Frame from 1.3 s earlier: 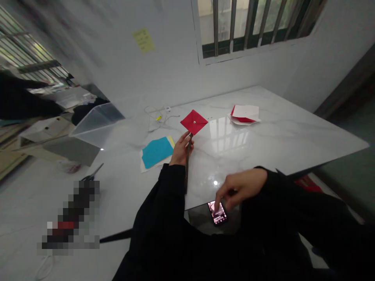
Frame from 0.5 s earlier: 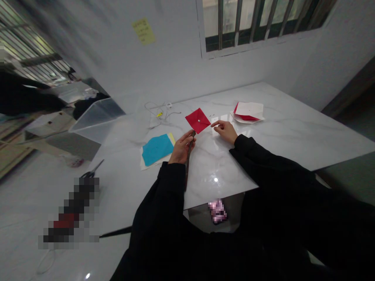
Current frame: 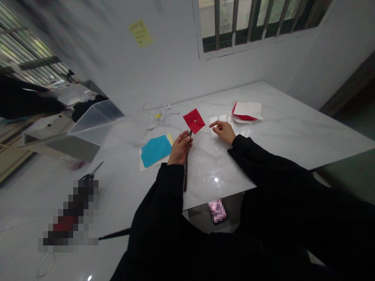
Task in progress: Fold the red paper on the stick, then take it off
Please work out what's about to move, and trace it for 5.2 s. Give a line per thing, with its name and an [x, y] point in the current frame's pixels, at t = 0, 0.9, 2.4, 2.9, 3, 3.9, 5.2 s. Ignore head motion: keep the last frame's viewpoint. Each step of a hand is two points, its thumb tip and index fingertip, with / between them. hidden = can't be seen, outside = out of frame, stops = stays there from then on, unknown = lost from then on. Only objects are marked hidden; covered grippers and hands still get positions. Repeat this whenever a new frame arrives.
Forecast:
right hand: [215, 129]/[210, 128] [215, 130]/[210, 128] [215, 130]/[210, 128] [215, 130]/[210, 128] [215, 130]/[210, 128] [215, 130]/[210, 128] [212, 138]/[206, 137]

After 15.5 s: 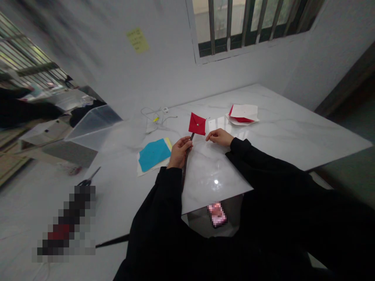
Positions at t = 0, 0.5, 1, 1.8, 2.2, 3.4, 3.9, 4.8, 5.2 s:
right hand: [210, 139]/[206, 141] [210, 139]/[207, 141] [210, 139]/[207, 141] [210, 139]/[207, 141] [210, 139]/[206, 141] [210, 139]/[207, 142] [210, 139]/[207, 142] [207, 140]/[204, 141] [209, 138]/[205, 133]

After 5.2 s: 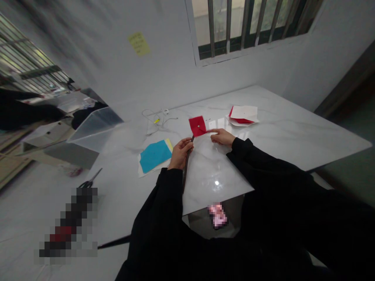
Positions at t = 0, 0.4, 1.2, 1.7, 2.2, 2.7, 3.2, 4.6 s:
right hand: [210, 139]/[206, 134] [208, 143]/[206, 145] [208, 143]/[204, 145] [208, 143]/[204, 145] [208, 143]/[205, 145] [208, 144]/[205, 146] [215, 132]/[212, 129] [214, 136]/[209, 130]

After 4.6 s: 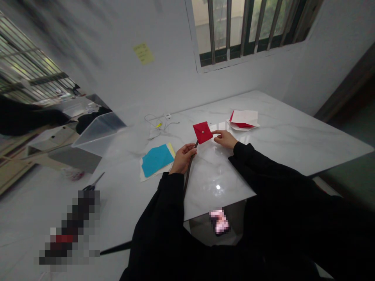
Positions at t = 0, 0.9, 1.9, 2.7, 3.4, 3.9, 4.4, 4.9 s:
right hand: [216, 140]/[210, 134] [217, 138]/[214, 135] [218, 136]/[215, 128] [216, 139]/[213, 134] [216, 140]/[213, 143] [217, 137]/[214, 127] [217, 137]/[213, 127] [217, 138]/[212, 135]

